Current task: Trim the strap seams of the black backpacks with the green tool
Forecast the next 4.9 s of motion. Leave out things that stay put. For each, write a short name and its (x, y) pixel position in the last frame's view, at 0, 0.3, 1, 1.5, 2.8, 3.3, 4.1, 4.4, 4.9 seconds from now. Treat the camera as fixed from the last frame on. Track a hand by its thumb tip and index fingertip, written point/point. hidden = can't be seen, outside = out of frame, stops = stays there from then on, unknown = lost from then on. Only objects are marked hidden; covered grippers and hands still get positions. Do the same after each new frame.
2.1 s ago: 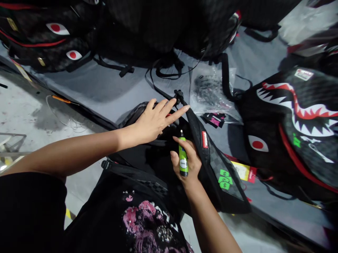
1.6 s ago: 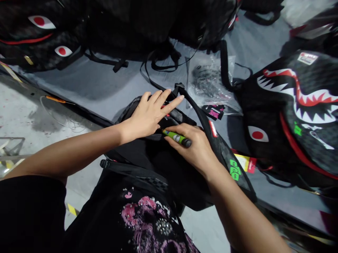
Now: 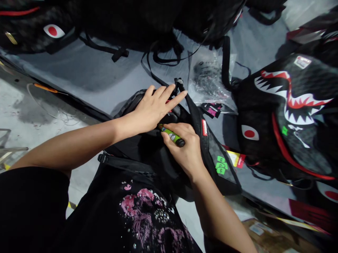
left hand: (160, 117)/(185, 92) (160, 117)/(185, 92) (165, 121)/(187, 90) (165, 121)/(186, 91) (167, 121)/(186, 91) (167, 121)/(187, 91) (166, 123)/(188, 91) (164, 121)/(186, 92) (145, 123)/(165, 83)

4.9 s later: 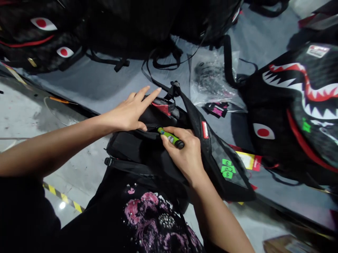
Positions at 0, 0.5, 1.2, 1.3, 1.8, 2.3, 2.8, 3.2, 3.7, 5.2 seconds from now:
green pen-shaped trimming tool: (171, 138) (161, 135) (161, 136) (161, 135) (155, 134) (154, 135) (158, 135) (158, 134) (154, 135) (154, 135)
black checkered shark backpack: (174, 151) (178, 155) (180, 156) (180, 156) (174, 152) (170, 151) (170, 151) (168, 152) (168, 152) (166, 154)
left hand: (146, 126)/(161, 88) (137, 126)/(159, 88) (134, 119)/(160, 90) (136, 119)/(160, 91) (136, 119)/(160, 91) (135, 117)/(159, 91) (138, 118)/(161, 91) (137, 118)/(160, 92) (138, 119)/(160, 91) (135, 116)/(159, 92)
right hand: (162, 135)/(160, 130) (153, 133)/(151, 128) (153, 134)/(151, 128) (153, 135)/(151, 128) (147, 133)/(146, 127) (146, 133)/(145, 128) (149, 132)/(147, 128) (150, 135)/(148, 129) (149, 134)/(145, 129) (151, 135)/(145, 128)

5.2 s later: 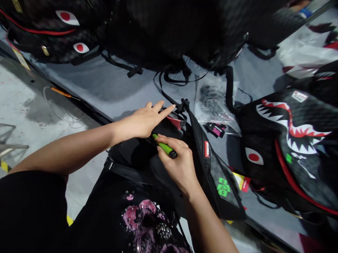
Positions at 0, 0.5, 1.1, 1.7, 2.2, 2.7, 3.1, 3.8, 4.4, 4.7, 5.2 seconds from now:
green pen-shaped trimming tool: (165, 147) (167, 147) (166, 147) (231, 135) (234, 142) (240, 154) (206, 172) (165, 144) (151, 133) (149, 128) (156, 130)
black checkered shark backpack: (173, 167) (172, 170) (177, 170) (198, 174) (205, 181) hidden hidden (171, 185) (162, 181) (161, 180) (159, 179)
left hand: (146, 125)/(173, 106) (146, 125)/(173, 106) (145, 125)/(172, 106) (146, 125)/(169, 104) (147, 126)/(169, 104) (203, 129)/(189, 126) (179, 152)/(175, 153) (144, 142)/(136, 116) (143, 141)/(136, 116) stops
right hand: (161, 147)/(156, 139) (160, 146)/(158, 139) (158, 143)/(156, 137) (232, 137)/(231, 131) (230, 136)/(224, 132) (251, 148)/(237, 133) (207, 160)/(195, 150) (171, 145)/(164, 144) (151, 133)/(148, 132) (149, 128)/(148, 131) (146, 131)/(143, 128)

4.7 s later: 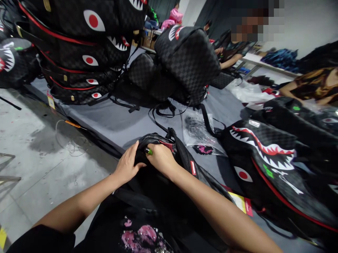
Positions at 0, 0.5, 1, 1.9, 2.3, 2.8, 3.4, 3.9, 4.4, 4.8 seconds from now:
green pen-shaped trimming tool: (149, 151) (154, 152) (145, 152) (190, 183) (228, 181) (291, 179) (279, 180) outside outside (256, 205)
black checkered shark backpack: (161, 186) (161, 187) (161, 187) (177, 198) hidden outside (234, 74) (237, 97) stops
black checkered shark backpack: (272, 172) (272, 172) (272, 172) (272, 172) (272, 172) (272, 172) (272, 172) (325, 188) (211, 151) (168, 172)
left hand: (144, 163)/(139, 142) (143, 162)/(139, 142) (144, 161)/(138, 142) (148, 166)/(145, 152) unknown
right hand: (149, 151)/(148, 153) (147, 153)/(144, 151) (147, 152)/(144, 153) (186, 188)/(182, 188) unknown

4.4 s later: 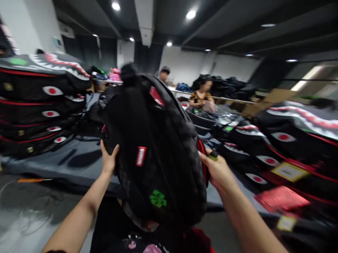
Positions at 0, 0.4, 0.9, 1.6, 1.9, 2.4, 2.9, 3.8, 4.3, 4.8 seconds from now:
green pen-shaped trimming tool: (212, 155) (183, 170) (168, 184) (168, 184) (169, 183) (178, 170) (174, 167) (171, 166) stops
black checkered shark backpack: (156, 151) (143, 183) (145, 182) (138, 179) (139, 176) (140, 174) (138, 174) (139, 173) stops
left hand: (117, 146)/(102, 139) (121, 164)/(109, 156) (117, 169)/(107, 157) (167, 170)/(161, 165) (164, 158)/(154, 155) (163, 161)/(157, 160) (163, 160)/(158, 162) unknown
right hand: (191, 153)/(192, 153) (176, 162)/(172, 160) (161, 183)/(159, 173) (165, 184)/(167, 175) (166, 183)/(168, 176) (171, 165)/(170, 169) (167, 164)/(166, 168) (166, 163)/(165, 165) stops

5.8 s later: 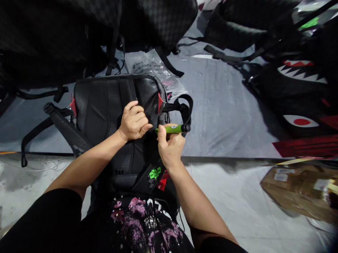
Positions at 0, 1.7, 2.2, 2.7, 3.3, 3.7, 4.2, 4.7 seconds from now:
green pen-shaped trimming tool: (173, 129) hidden (207, 188) (139, 200) (132, 185) (145, 175) (140, 166) (142, 153)
black checkered shark backpack: (119, 135) hidden (142, 206) (127, 212) (135, 191) (138, 192) (134, 187) (137, 173)

